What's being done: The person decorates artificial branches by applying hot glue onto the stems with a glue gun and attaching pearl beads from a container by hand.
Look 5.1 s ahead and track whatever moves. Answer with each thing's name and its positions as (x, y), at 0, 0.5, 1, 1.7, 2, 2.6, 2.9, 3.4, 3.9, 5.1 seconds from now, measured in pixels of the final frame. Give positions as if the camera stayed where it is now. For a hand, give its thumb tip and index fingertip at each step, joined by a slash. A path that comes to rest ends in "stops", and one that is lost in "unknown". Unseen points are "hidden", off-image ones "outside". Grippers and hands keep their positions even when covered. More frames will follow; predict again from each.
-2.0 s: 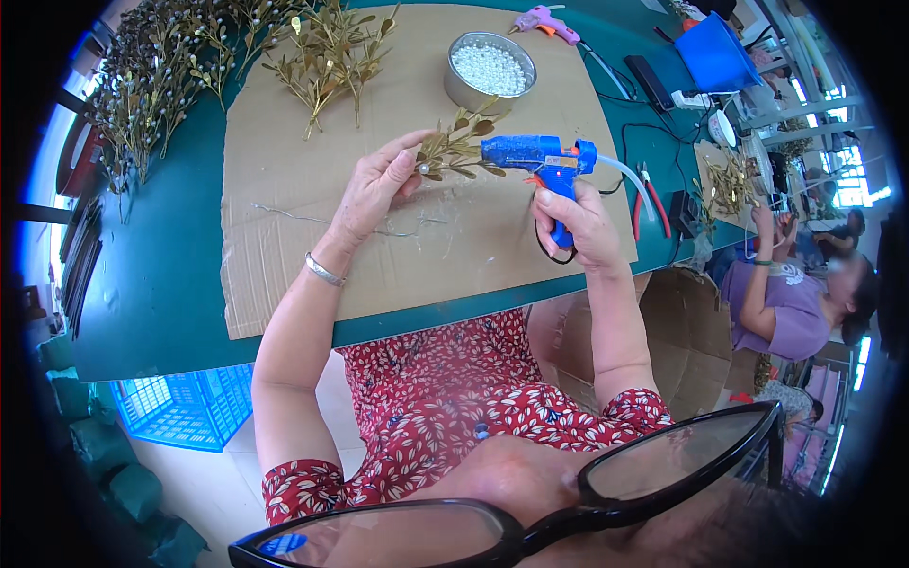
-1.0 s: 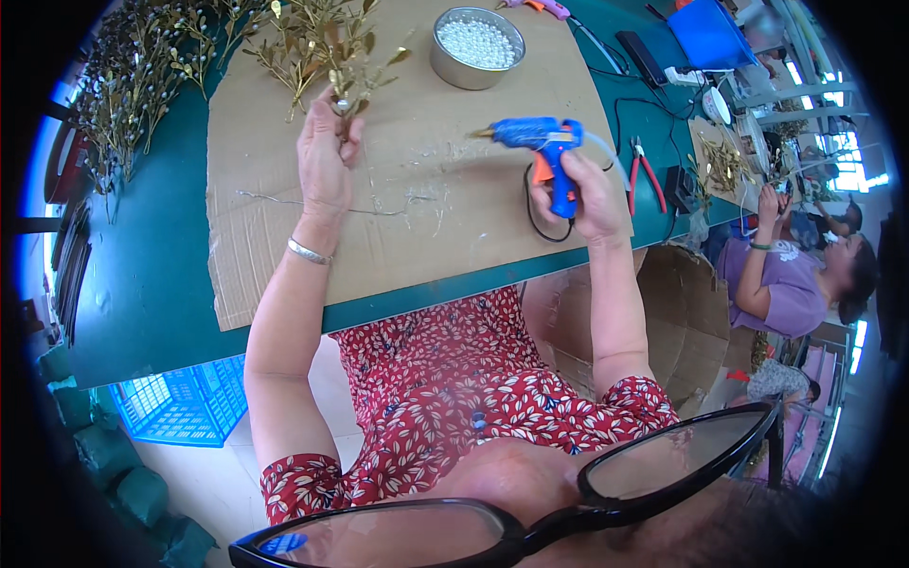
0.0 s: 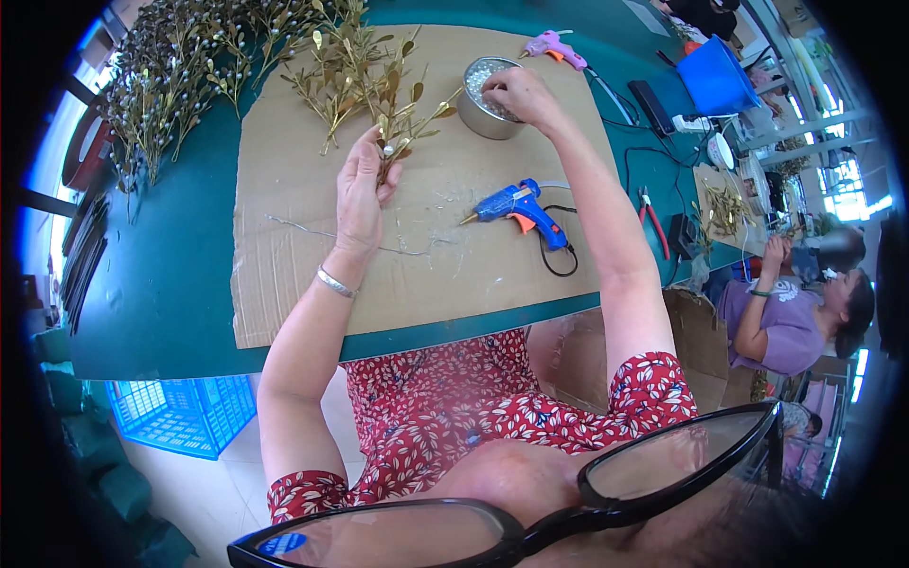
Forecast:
gold leafy artificial branch: (399, 125) (419, 135) (420, 138) (448, 151) (456, 158) (461, 160) (461, 160) (462, 163) (460, 163) (446, 142)
white pearl bead: hidden (528, 126) (516, 144) (517, 149) (489, 157) (465, 160) (466, 161) (461, 160) (458, 161) (446, 146)
left hand: (367, 141)/(385, 129) (380, 149)/(396, 137) (382, 150)/(398, 138) (406, 157)/(421, 144) (419, 164)/(432, 151) (430, 166)/(443, 152) (434, 169)/(445, 156) (436, 171)/(444, 157) (434, 170)/(442, 157) (413, 155)/(426, 142)
right hand: (493, 100)/(488, 91) (530, 131)/(521, 113) (519, 151)/(511, 137) (520, 160)/(519, 145) (492, 167)/(490, 150) (477, 171)/(470, 159) (481, 170)/(470, 160) (478, 174)/(463, 163) (473, 174)/(462, 162) (461, 176)/(460, 167)

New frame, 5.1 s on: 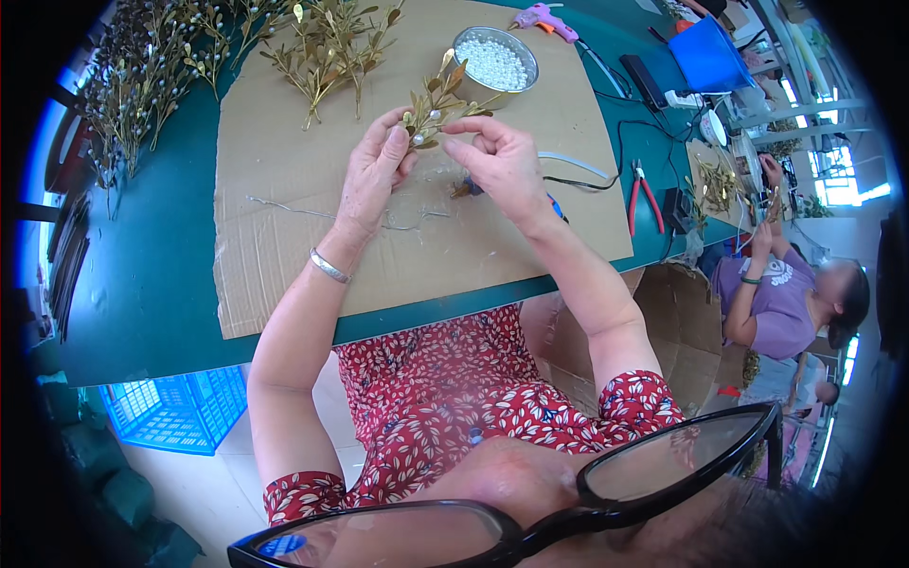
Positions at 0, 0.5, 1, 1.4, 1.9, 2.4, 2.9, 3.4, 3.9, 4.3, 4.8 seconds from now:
gold leafy artificial branch: (435, 111) (426, 104) (395, 81) (402, 101) (411, 112) (418, 117) (420, 120) (422, 118) (384, 102) (385, 92) (392, 91)
blue hot glue gun: (511, 189) (511, 189) (511, 176) (582, 176) (581, 168) (576, 165) (573, 164) (580, 162) (574, 155) (520, 171) (493, 173)
white pearl bead: (435, 115) (426, 108) (411, 92) (418, 108) (427, 129) hidden hidden hidden hidden (388, 89) hidden
left hand: (401, 125)/(413, 112) (396, 119)/(406, 106) (382, 118)/(380, 99) (389, 125)/(388, 108) (396, 131)/(402, 116) (402, 138)/(405, 119) (411, 140)/(405, 118) (410, 139)/(404, 118) (376, 122)/(390, 114) (364, 109)/(386, 110) (373, 113)/(392, 110)
right hand: (452, 145)/(450, 136) (484, 153)/(481, 148) (542, 189)/(544, 195) (574, 208)/(568, 185) (559, 207)/(545, 189) (557, 199)/(543, 184) (558, 197)/(546, 187) (562, 194)/(552, 196) (573, 173)/(556, 168) (543, 159)/(541, 156) (480, 75)/(479, 68)

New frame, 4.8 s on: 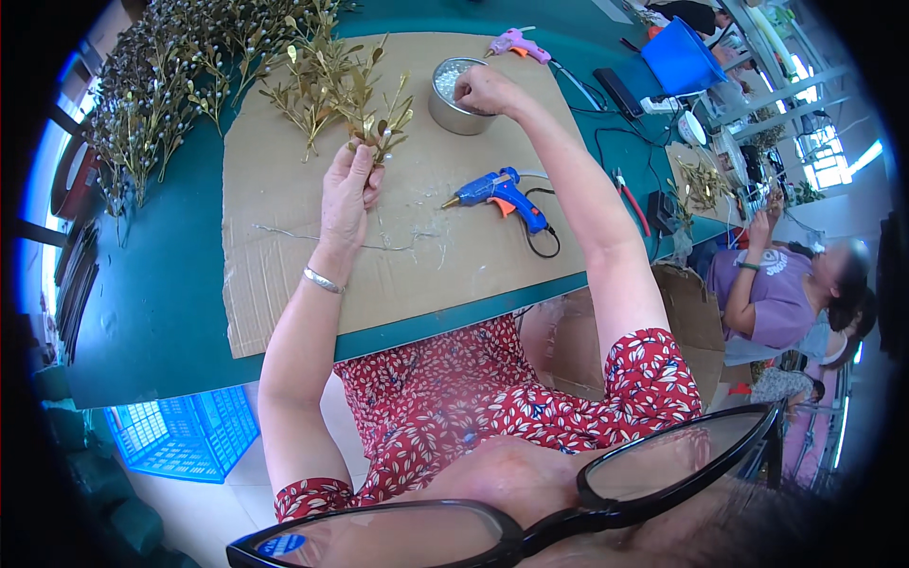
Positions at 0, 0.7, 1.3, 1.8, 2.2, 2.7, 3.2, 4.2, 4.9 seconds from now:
gold leafy artificial branch: (376, 125) (392, 137) (403, 145) (412, 148) (413, 148) (415, 148) (413, 149) (404, 144) (354, 112)
white pearl bead: hidden (481, 138) (470, 158) (472, 156) (467, 162) hidden hidden hidden (345, 97)
left hand: (361, 145)/(378, 142) (377, 158)/(393, 148) (388, 165)/(395, 152) (398, 170)/(397, 153) (402, 171)/(395, 152) (404, 173)/(392, 151) (404, 173)/(391, 152) (395, 167)/(386, 150) (365, 151)/(367, 137)
right hand: (458, 103)/(456, 96) (493, 137)/(473, 131) (475, 163)/(466, 153) (462, 175)/(470, 154) (459, 180)/(468, 156) (459, 183)/(466, 158) (458, 182)/(464, 158) (452, 178)/(457, 159) (566, 159)/(561, 185)

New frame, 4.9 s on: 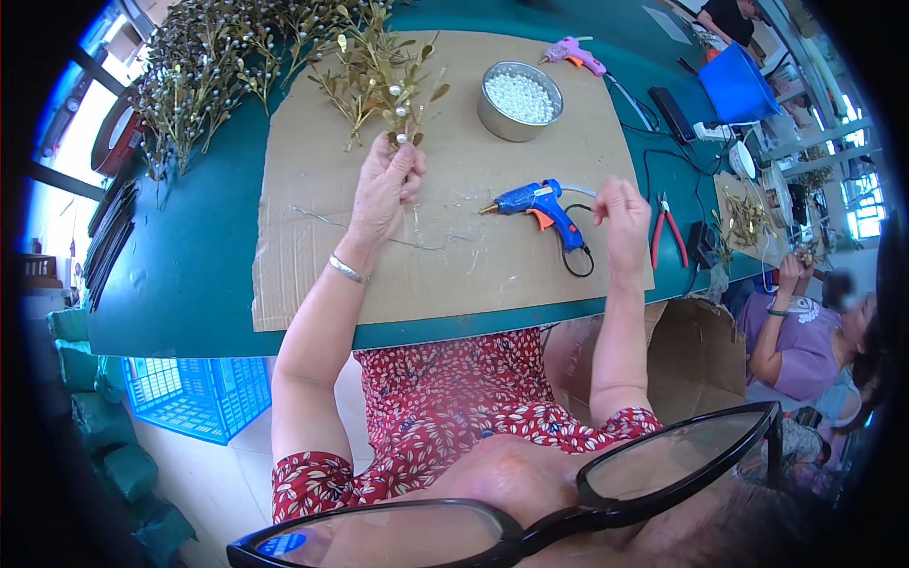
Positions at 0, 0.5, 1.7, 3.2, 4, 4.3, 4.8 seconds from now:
gold leafy artificial branch: (403, 105) (422, 117) (447, 131) (449, 132) (408, 108) (403, 108) (417, 104)
blue hot glue gun: (538, 200) (548, 191) (515, 181) (522, 191) (533, 181) (536, 196) (537, 189)
white pearl bead: (401, 111) (408, 111) (431, 123) (436, 129) (392, 106) (385, 110) (402, 108)
white pearl bead: (395, 89) (390, 85) (418, 96) (432, 104) (371, 83) (365, 87) (383, 85)
left hand: (411, 146)/(414, 132) (403, 143)/(425, 139) (426, 155)/(444, 143) (430, 159)/(433, 138) (400, 140)/(417, 129) (393, 141)/(409, 129) (401, 139)/(419, 127)
right hand: (613, 178)/(604, 205) (556, 219)/(564, 200) (520, 217)/(511, 222) (522, 228)/(517, 231) (560, 207)/(534, 209) (558, 193)/(558, 199) (512, 103)/(510, 95)

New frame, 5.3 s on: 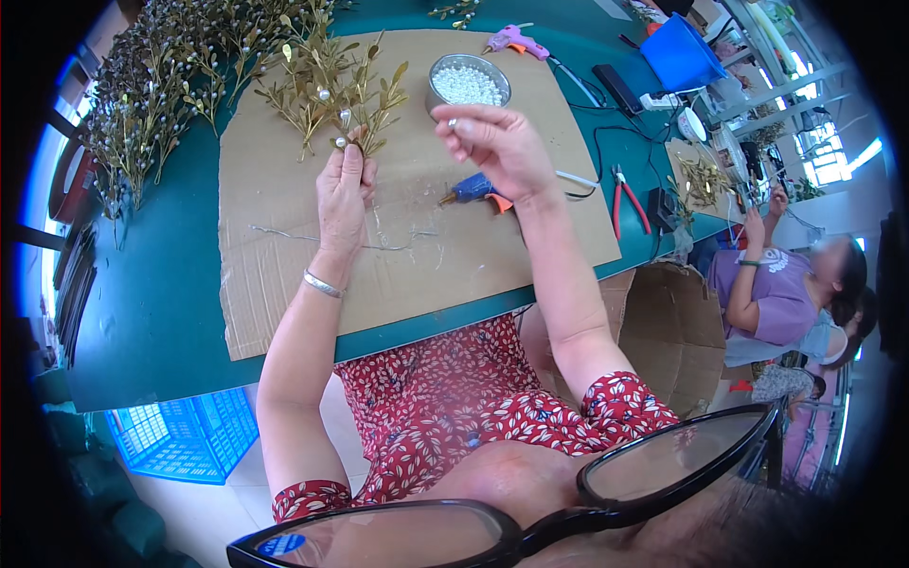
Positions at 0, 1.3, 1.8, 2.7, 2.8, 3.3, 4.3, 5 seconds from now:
gold leafy artificial branch: (361, 111) (393, 131) (399, 133) (393, 126) (386, 119) (368, 109) (390, 120) (420, 143)
blue hot glue gun: (486, 189) (486, 189) (486, 189) (486, 189) (486, 189) (486, 189) (521, 168) (531, 172)
white pearl bead: (345, 115) (376, 132) (382, 135) (380, 127) (372, 122) (354, 109) hidden (407, 130)
white pearl bead: (324, 94) (358, 110) (369, 114) (365, 107) (355, 101) (335, 89) hidden (403, 99)
white pearl bead: (452, 124) (413, 160) (412, 163) (406, 155) (400, 146) (386, 134) hidden (403, 172)
left hand: (353, 145)/(368, 131) (380, 163)/(378, 136) (386, 167)/(381, 140) (388, 166)/(379, 137) (384, 166)/(376, 136) (369, 154)/(370, 129) (363, 149)/(387, 140) (389, 162)/(412, 166)
right hand: (461, 121)/(444, 109) (416, 166)/(418, 151) (415, 169)/(415, 149) (414, 162)/(413, 150) (410, 166)/(409, 160) (459, 139)/(454, 154) (535, 201)/(542, 181) (518, 206)/(510, 193)

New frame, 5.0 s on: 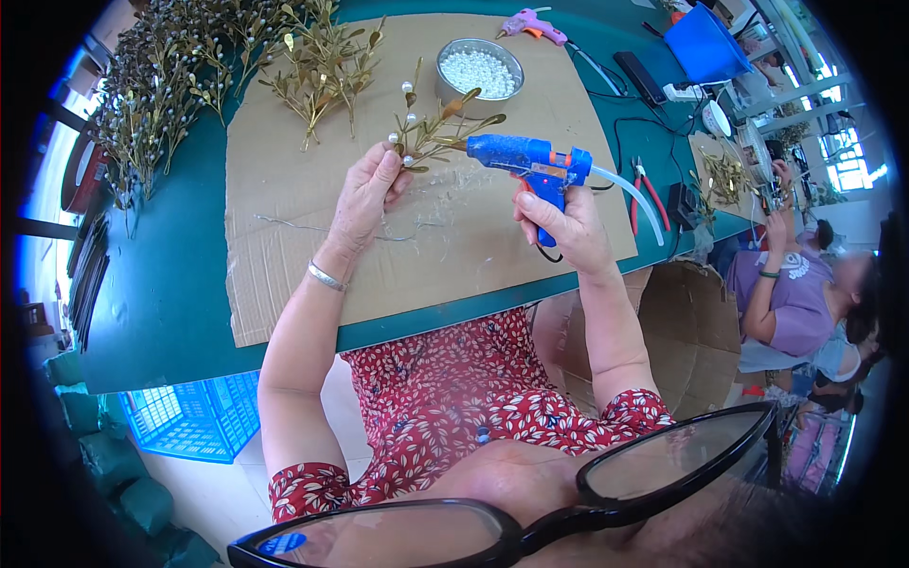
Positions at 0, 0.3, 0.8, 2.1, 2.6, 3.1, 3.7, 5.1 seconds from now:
gold leafy artificial branch: (425, 131) (431, 134) (438, 137) (436, 136) (414, 124) (361, 97) (376, 98) (407, 117)
blue hot glue gun: (534, 163) (537, 159) (533, 157) (535, 151) (539, 156) (503, 182) (495, 184) (495, 184)
white pearl bead: (411, 118) (416, 121) (424, 124) (421, 123) (400, 116) (346, 101) (360, 100) (386, 109)
white pearl bead: (406, 87) (414, 88) (425, 92) (422, 92) (394, 86) (372, 82) (347, 78) (374, 81)
white pearl bead: (408, 160) (410, 163) (417, 165) (416, 164) (400, 153) (356, 132) (371, 135) (393, 147)
left hand: (392, 150)/(417, 154) (396, 151)/(417, 161) (403, 153)/(421, 163) (403, 153)/(418, 165) (387, 146)/(403, 157) (338, 131)/(363, 141) (354, 132)/(371, 147) (375, 142)/(394, 154)
right hand: (523, 198)/(516, 184) (528, 193)/(517, 184) (528, 188)/(522, 190) (537, 179)/(530, 181) (550, 185)/(531, 181) (528, 194)/(520, 185) (476, 83)/(475, 75) (495, 128)/(490, 119)

